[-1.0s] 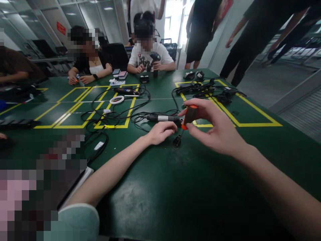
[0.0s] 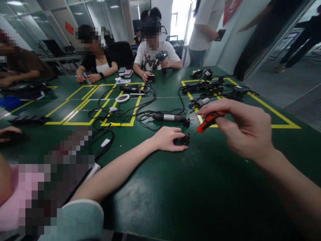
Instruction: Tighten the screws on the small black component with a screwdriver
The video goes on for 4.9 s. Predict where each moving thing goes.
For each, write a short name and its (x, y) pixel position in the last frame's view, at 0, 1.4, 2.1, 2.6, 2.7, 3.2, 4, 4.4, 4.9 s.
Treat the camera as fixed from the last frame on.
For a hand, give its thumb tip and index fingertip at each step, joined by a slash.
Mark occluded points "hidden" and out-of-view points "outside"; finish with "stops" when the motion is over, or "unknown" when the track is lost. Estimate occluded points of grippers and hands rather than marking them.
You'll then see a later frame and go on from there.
right hand: (210, 116)/(194, 115) (203, 117)/(192, 110) (203, 117)/(193, 101) (206, 115)/(193, 104) (204, 116)/(193, 110) (202, 116)/(191, 109) (206, 115)/(193, 106) (206, 115)/(192, 107) (205, 116)/(192, 104)

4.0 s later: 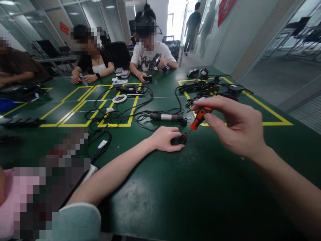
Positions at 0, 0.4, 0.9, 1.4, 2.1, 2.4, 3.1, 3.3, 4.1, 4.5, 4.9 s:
orange and black screwdriver: (199, 118) (199, 118) (199, 119) (206, 128) (184, 135) (182, 137) stops
small black component: (182, 139) (181, 139) (181, 139) (183, 139) (174, 135) hidden hidden hidden (170, 136) stops
left hand: (184, 146)/(176, 142) (184, 146)/(177, 142) (183, 146)/(176, 143) (183, 148)/(177, 144) (174, 144)/(165, 143) (173, 143)/(166, 146) (173, 143)/(165, 145) (173, 143)/(165, 145) (172, 141)/(163, 141) (173, 143)/(165, 140) (172, 141)/(163, 138)
right hand: (202, 114)/(188, 106) (201, 114)/(187, 106) (200, 115)/(188, 104) (199, 117)/(189, 120) (175, 141)/(176, 141) (174, 144)/(173, 143) (173, 147)/(173, 146) (173, 147)/(172, 146) (174, 147)/(173, 145) (171, 146)/(171, 142) (174, 145)/(173, 143)

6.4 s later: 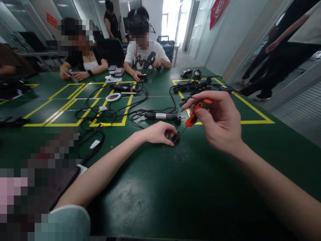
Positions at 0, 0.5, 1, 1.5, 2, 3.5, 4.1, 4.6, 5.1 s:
orange and black screwdriver: (195, 114) (187, 114) (187, 115) (188, 114) (189, 118) (190, 116) (189, 118) (190, 119) (187, 120)
left hand: (175, 147)/(175, 139) (175, 148)/(173, 140) (176, 147)/(176, 140) (176, 147)/(176, 141) (176, 147)/(176, 141) (177, 148)/(178, 140) (175, 151)/(174, 142) (173, 153)/(172, 141) (172, 151)/(176, 139)
right hand: (193, 109)/(192, 101) (187, 113)/(181, 97) (188, 115)/(183, 100) (191, 112)/(182, 101) (187, 115)/(183, 107) (192, 114)/(190, 99) (190, 116)/(182, 107) (189, 115)/(182, 106) (189, 119)/(179, 107)

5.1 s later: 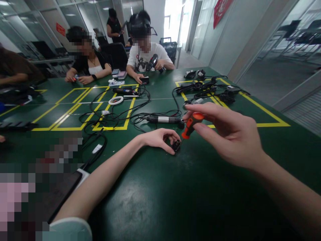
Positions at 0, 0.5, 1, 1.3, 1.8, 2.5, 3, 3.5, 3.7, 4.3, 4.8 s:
left hand: (175, 157)/(179, 144) (176, 155)/(178, 145) (176, 155)/(177, 146) (176, 155)/(178, 146) (175, 153)/(178, 144) (179, 142)/(179, 144) (180, 143)/(178, 144) (180, 133)/(177, 143) (181, 140)/(178, 144) stops
right hand: (193, 125)/(181, 113) (196, 123)/(184, 114) (192, 126)/(180, 116) (192, 126)/(180, 114) (190, 125)/(181, 114) (191, 122)/(184, 114) (198, 118)/(185, 111) (204, 120)/(188, 116) (198, 123)/(187, 125) (194, 122)/(186, 120) (193, 124)/(185, 117)

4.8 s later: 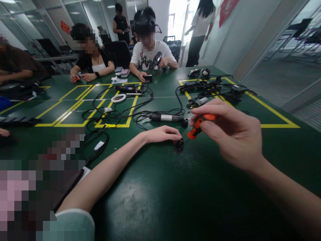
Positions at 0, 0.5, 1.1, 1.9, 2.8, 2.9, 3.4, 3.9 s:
orange and black screwdriver: (197, 127) (198, 127) (200, 123) (201, 122) (203, 126) (205, 125) (206, 123) (205, 120)
right hand: (199, 121)/(191, 114) (201, 121)/(192, 115) (212, 110)/(196, 112) (212, 105)/(194, 120) (211, 104)/(198, 131) (212, 100)/(199, 134) (222, 94)/(202, 130) (223, 94)/(199, 125)

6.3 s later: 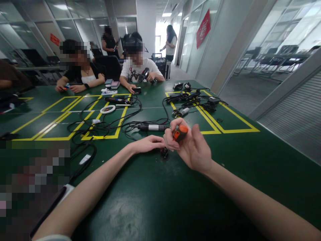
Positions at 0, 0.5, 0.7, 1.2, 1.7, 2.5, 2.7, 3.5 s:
orange and black screwdriver: (177, 135) (178, 137) (181, 135) (183, 138) (183, 138) (179, 133) (178, 134) (177, 132)
right hand: (190, 119)/(174, 134) (190, 122)/(176, 138) (190, 115)/(178, 143) (192, 116)/(179, 148) (197, 117)/(180, 146) (191, 115)/(174, 141) (186, 126)/(174, 135) (186, 121)/(172, 131)

